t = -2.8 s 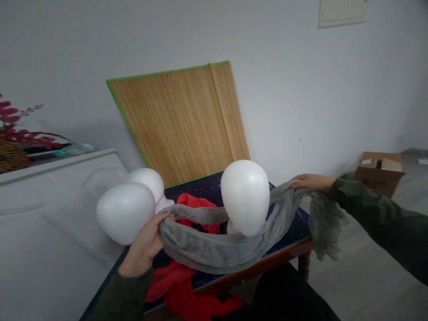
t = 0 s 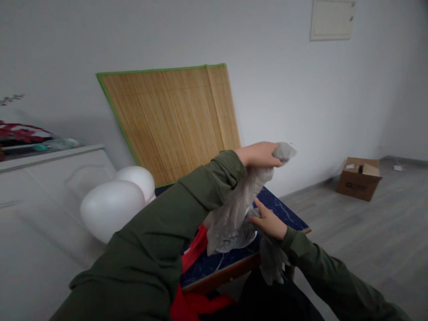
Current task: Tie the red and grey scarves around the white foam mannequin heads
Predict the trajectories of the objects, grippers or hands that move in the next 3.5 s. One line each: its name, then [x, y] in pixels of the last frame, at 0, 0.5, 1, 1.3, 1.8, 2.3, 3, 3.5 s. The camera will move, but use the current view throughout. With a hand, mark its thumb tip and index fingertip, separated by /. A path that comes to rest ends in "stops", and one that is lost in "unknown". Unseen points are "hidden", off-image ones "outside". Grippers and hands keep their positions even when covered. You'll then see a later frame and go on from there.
grey scarf: [241, 212] [278, 195] [259, 172] [259, 216] [241, 247] [242, 248] [245, 249] [243, 244]
left hand: [281, 166]/[281, 162] [261, 117]/[266, 117] [188, 132]/[197, 133] [179, 189]/[183, 187] [266, 286]/[268, 277] [248, 269]/[256, 260] [244, 246]/[247, 240] [217, 237]/[221, 234]
right hand: [251, 218]/[247, 198] [311, 231]/[297, 221] [290, 161]/[288, 160] [270, 215]/[267, 209] [260, 233]/[244, 248] [257, 246]/[255, 250] [259, 240]/[254, 245] [267, 221]/[269, 225]

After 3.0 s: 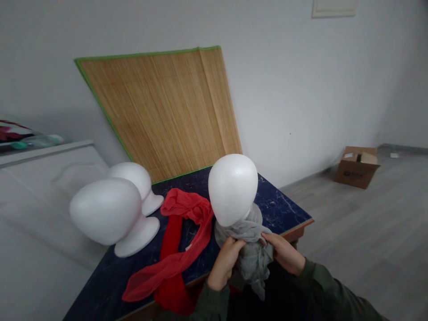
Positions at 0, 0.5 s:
left hand: [247, 240]/[250, 234] [219, 233]/[223, 229]
right hand: [262, 234]/[257, 239] [270, 214]/[272, 218]

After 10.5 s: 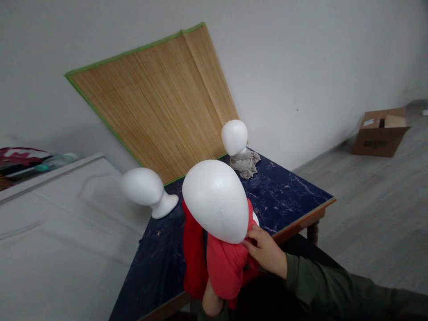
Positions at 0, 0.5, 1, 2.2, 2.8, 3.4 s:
coral red scarf: [227, 263] [232, 261] [241, 250] [260, 168] [258, 171] [254, 173]
deep red scarf: [194, 259] [194, 259] [194, 259] [195, 231] [197, 237] [196, 238]
white foam mannequin head: [216, 201] [216, 201] [216, 201] [258, 136] [254, 142] [254, 143]
right hand: [243, 243]/[240, 247] [238, 306]/[240, 237] [259, 238]/[250, 236] [274, 165]/[274, 165] [273, 169]/[276, 164] [266, 174]/[269, 169]

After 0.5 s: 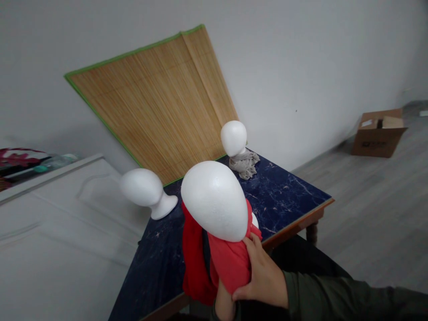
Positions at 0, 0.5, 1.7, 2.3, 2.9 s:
coral red scarf: [231, 261] [240, 251] [259, 168] [258, 172] [253, 173]
deep red scarf: [195, 263] [195, 263] [194, 232] [196, 237] [195, 239]
white foam mannequin head: [215, 201] [215, 201] [257, 137] [253, 143] [253, 144]
right hand: [237, 306]/[240, 238] [258, 238]/[249, 236] [273, 166]/[273, 165] [272, 169]/[275, 165] [265, 174]/[268, 169]

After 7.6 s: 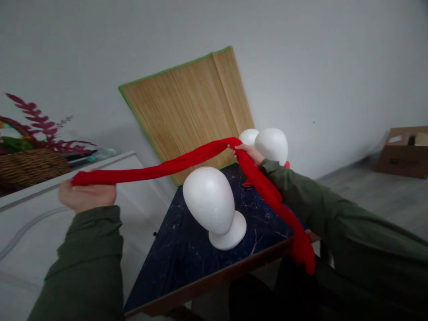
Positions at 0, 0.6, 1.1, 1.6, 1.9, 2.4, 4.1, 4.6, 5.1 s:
deep red scarf: [214, 150] [208, 244] [234, 241] [238, 240] [224, 236] [251, 235] [302, 219] stops
white foam mannequin head: [210, 202] [210, 202] [210, 202] [210, 202] [210, 202] [218, 196] [294, 174] stops
left hand: [71, 201]/[86, 187] [193, 260]/[196, 254] [248, 249]/[246, 240] [223, 244]/[219, 235] [194, 248]/[190, 239] unknown
right hand: [236, 150]/[231, 152] [256, 217]/[257, 208] [245, 243]/[242, 247] [256, 220]/[253, 222] [252, 206]/[249, 206] [260, 212]/[253, 209] [217, 208]/[214, 214] stops

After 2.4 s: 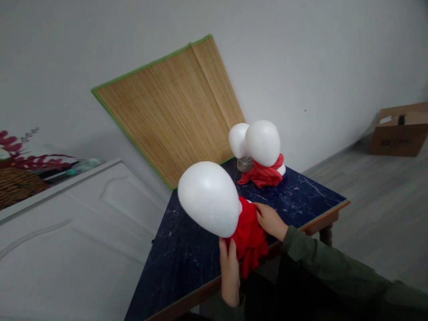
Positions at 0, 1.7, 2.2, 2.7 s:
deep red scarf: [249, 235] [299, 213] stops
white foam mannequin head: [209, 200] [288, 166] stops
right hand: [256, 210]/[249, 207] [212, 210]/[210, 217] stops

